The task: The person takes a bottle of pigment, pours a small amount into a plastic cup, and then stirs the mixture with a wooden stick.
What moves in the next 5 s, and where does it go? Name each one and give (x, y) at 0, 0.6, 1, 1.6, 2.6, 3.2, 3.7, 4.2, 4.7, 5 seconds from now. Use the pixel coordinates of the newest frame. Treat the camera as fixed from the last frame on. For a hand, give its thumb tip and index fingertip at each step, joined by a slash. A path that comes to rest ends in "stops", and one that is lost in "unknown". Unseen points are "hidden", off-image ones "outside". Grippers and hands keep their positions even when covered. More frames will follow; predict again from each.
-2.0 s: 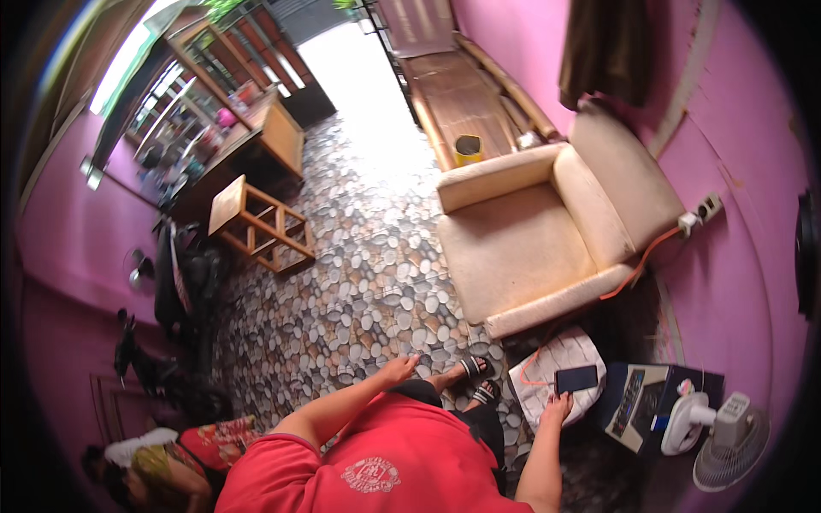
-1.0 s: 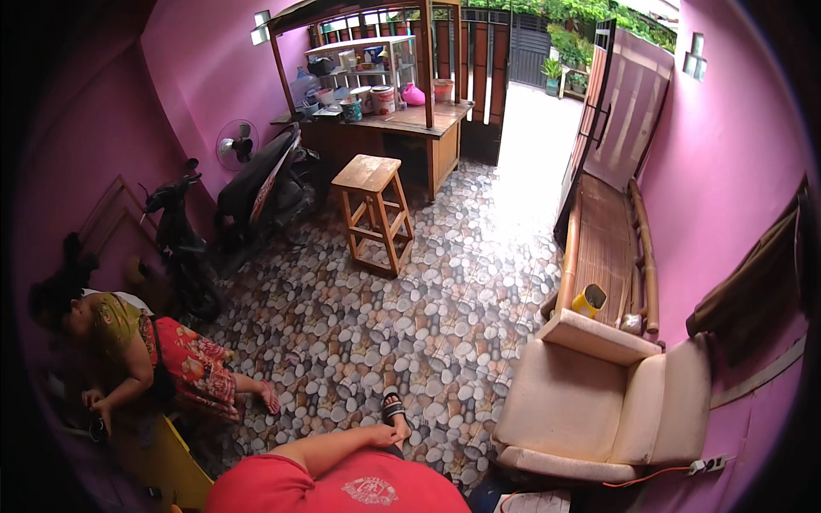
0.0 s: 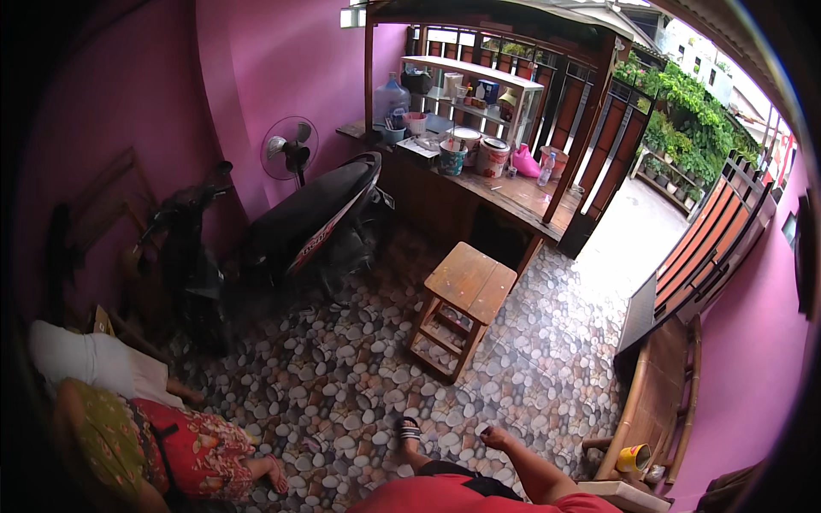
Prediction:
small plastic cup of lavender paint: hidden hidden (457, 104) (457, 104) (457, 104) (455, 107) (440, 105) (467, 143) (481, 188) (480, 189)
small paintbrush with red-tipped wooden handle: hidden hidden hidden hidden hidden hidden (507, 186) (508, 189) (502, 204) (504, 194)
left hand: (336, 504)/(336, 511) (311, 389)/(310, 397) (296, 326)/(294, 334) (345, 281)/(339, 291) (445, 117)/(441, 111) (459, 112)/(453, 103) (440, 105)/(438, 98) (461, 153)/(463, 143) (479, 199)/(482, 191) (478, 200)/(481, 191)
right hand: (480, 434)/(483, 434) (406, 323)/(409, 329) (433, 298)/(435, 307) (435, 249)/(438, 254) (486, 233)/(487, 237) (487, 205)/(488, 208) (506, 196)/(519, 195) (503, 194)/(517, 188) (493, 205)/(508, 204) (500, 193)/(507, 193)

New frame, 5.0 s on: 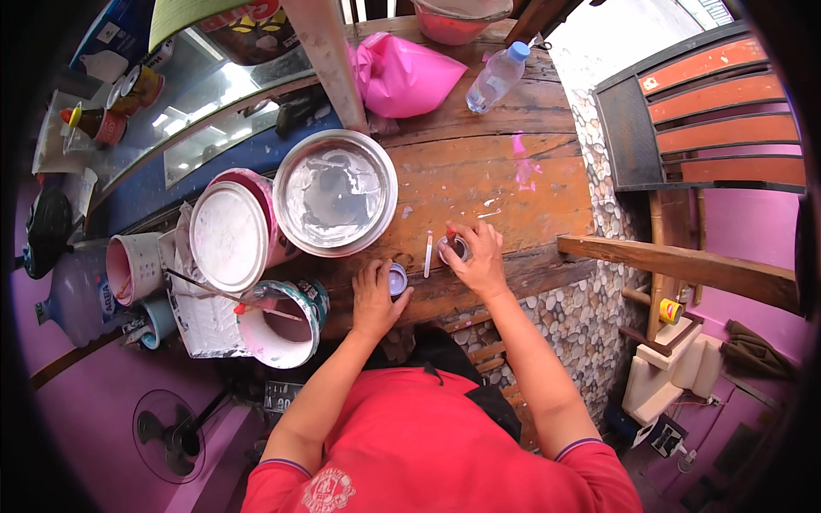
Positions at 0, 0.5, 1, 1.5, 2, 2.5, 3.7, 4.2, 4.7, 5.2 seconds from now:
small white-rimmed cup of grey liquid: (453, 250) (454, 247) (469, 254) (472, 263) (476, 262) (469, 254) (479, 265) (460, 249) (446, 240) (445, 240)
small paintbrush with red-tipped wooden handle: (452, 240) (471, 259) (486, 282) (505, 287) (533, 284) (531, 274) (516, 268) (514, 270) (507, 265) (495, 269)
left hand: (408, 291)/(390, 263) (454, 268)/(448, 230) (466, 275)/(464, 233) (467, 282)/(467, 240) (468, 285)/(470, 237) (466, 274)/(464, 233) (466, 280)/(481, 245) (456, 268)/(458, 231) (444, 256)/(439, 218) (476, 275)/(477, 270)
right hand: (444, 249)/(453, 227) (466, 263)/(469, 252) (479, 284)/(482, 268) (500, 294)/(511, 280) (538, 293)/(547, 282) (548, 286)/(546, 275) (534, 253)/(526, 262) (526, 276)/(523, 271) (514, 289)/(516, 272) (503, 295)/(507, 279)

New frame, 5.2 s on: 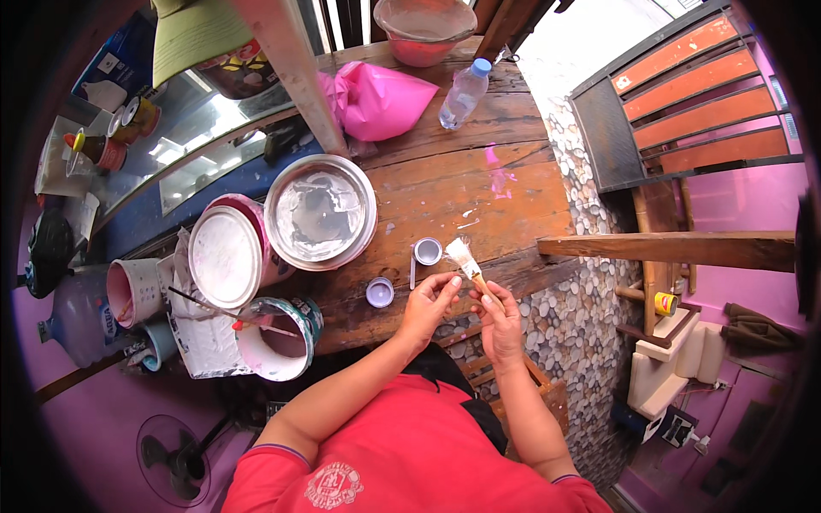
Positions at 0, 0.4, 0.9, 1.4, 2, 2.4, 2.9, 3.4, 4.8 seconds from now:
small paintbrush with red-tipped wooden handle: (476, 274) (460, 273) (467, 274) (471, 283) (475, 279) (471, 271) (463, 267) (466, 269) (459, 259)
left hand: (458, 281)/(459, 278) (438, 282)/(438, 283) (436, 283)/(432, 281) (439, 271)/(419, 257) (427, 276)/(404, 251) (395, 272)/(397, 273) (336, 270)/(360, 278) (344, 260)/(353, 272) (398, 303)/(369, 275)
right hand: (486, 299)/(489, 283) (467, 286)/(468, 274) (492, 284)/(479, 281) (495, 293)/(481, 289) (498, 290)/(484, 287) (497, 283)/(483, 280) (489, 279)/(475, 275) (492, 280)/(478, 275) (462, 278)/(458, 275)

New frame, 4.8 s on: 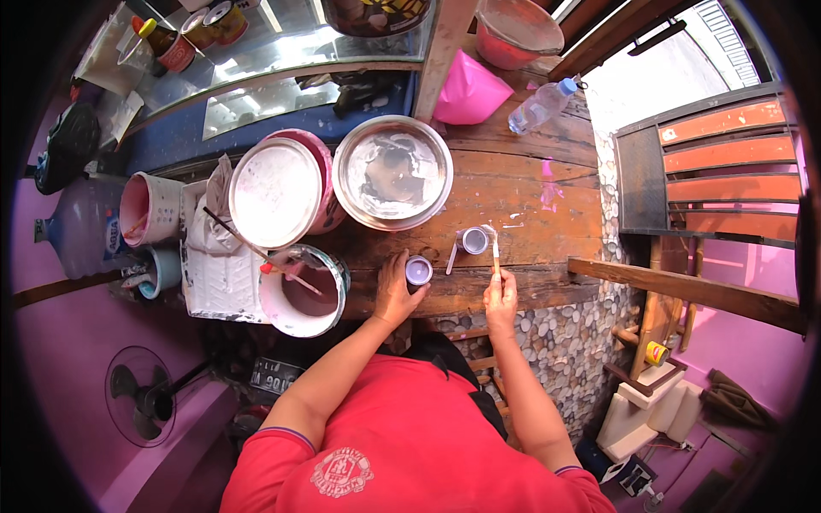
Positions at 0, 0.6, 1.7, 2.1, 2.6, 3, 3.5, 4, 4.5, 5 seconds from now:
small white-rimmed cup of grey liquid: (473, 240) (472, 239) (477, 207) stops
small paintbrush with red-tipped wooden handle: (496, 256) (491, 226) (489, 195) (507, 205) (513, 219) (513, 216) (520, 214) (527, 223) (524, 235) (512, 250)
pigment bottle with yellow cap and red label: (168, 45) (168, 45) (168, 45) (168, 45) (168, 45) (168, 45) (168, 45) (168, 45) (170, 41) (125, 86)
left hand: (427, 285)/(407, 250) (451, 267)/(443, 253) (453, 240)/(449, 239) (453, 243)/(449, 240) (459, 237)/(454, 231) (459, 244)/(456, 241) (469, 245)/(456, 234) (182, 69)/(164, 85) (183, 19)/(162, 40) (122, 65)/(111, 77)
right hand: (496, 274)/(492, 271) (460, 250)/(491, 233) (462, 220)/(488, 200) (471, 221)/(500, 207) (511, 230)/(496, 246) (502, 227)/(495, 234) (509, 223)/(505, 231) (514, 230)/(513, 240) (506, 244)/(505, 250) (479, 270)/(496, 271)

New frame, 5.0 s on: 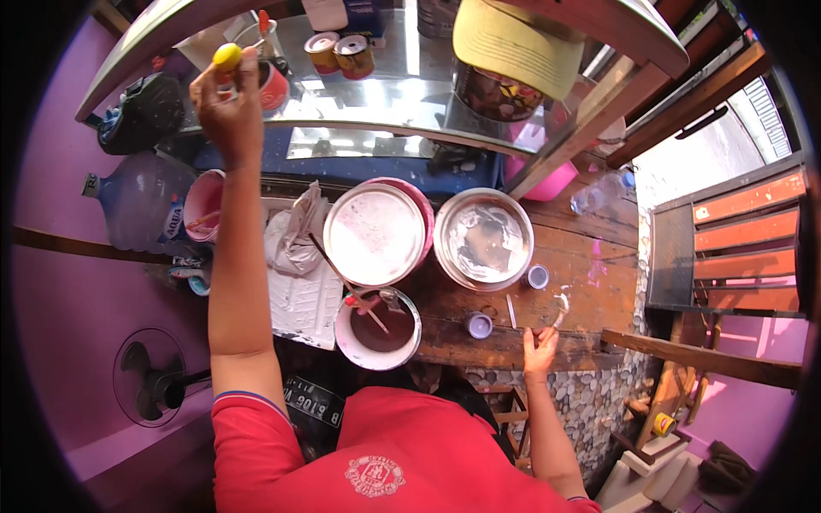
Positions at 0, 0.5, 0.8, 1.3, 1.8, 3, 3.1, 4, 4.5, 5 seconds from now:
small plastic cup of lavender paint: (478, 326) (478, 326) (478, 326) (478, 326) (481, 324) (519, 383) (518, 387) outside outside outside
small paintbrush with red-tipped wooden handle: (558, 318) (503, 324) (521, 316) (514, 298) (515, 291) (567, 451) (563, 461) outside outside outside
thin pale stirring stick: (511, 310) (511, 310) (511, 310) (509, 306) (511, 303) (543, 449) (541, 457) outside outside outside
pigment bottle with yellow cap and red label: (253, 78) (307, 330) (419, 398) (461, 356) (459, 340) (506, 383) (506, 390) outside outside outside
left hand: (255, 54)/(234, 61) (287, 325)/(283, 299) (453, 397)/(435, 393) (479, 355)/(468, 352) (473, 343)/(473, 332) (501, 396)/(505, 386) (503, 399)/(508, 389) outside outside outside
right hand: (527, 332)/(541, 335) (469, 348)/(499, 322) (494, 331)/(515, 323) (505, 305)/(514, 307) (507, 301)/(513, 304) (548, 446)/(544, 443) (547, 453)/(542, 450) outside outside outside

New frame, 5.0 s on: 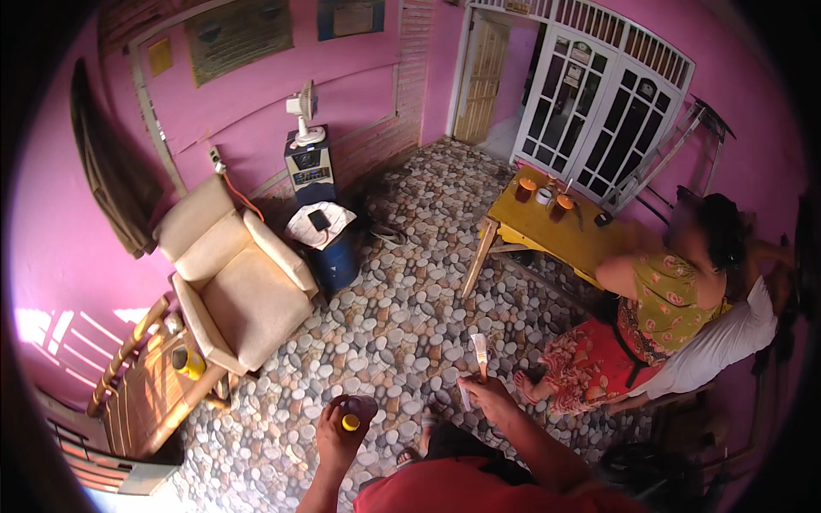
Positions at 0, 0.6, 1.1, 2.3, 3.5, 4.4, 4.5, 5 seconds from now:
small plastic cup of lavender paint: (362, 409) (369, 254) (426, 172) (525, 171) (532, 173) stops
small paintbrush with red-tipped wooden handle: (482, 359) (460, 229) (494, 180) (536, 195) (523, 200) stops
thin pale stirring stick: (464, 395) (445, 244) (474, 181) (522, 183) stops
pigment bottle with yellow cap and red label: (350, 419) (356, 257) (417, 172) (520, 168) (531, 167) (546, 180) stops
left hand: (368, 421)/(351, 406) (370, 263)/(358, 246) (426, 178)/(423, 168) (519, 172)/(524, 167) (530, 171)/(534, 168) (547, 185)/(549, 182) stops
right hand: (461, 381)/(462, 382) (441, 240)/(441, 248) (477, 181)/(477, 189) (524, 187)/(522, 194) (518, 197)/(518, 201) stops

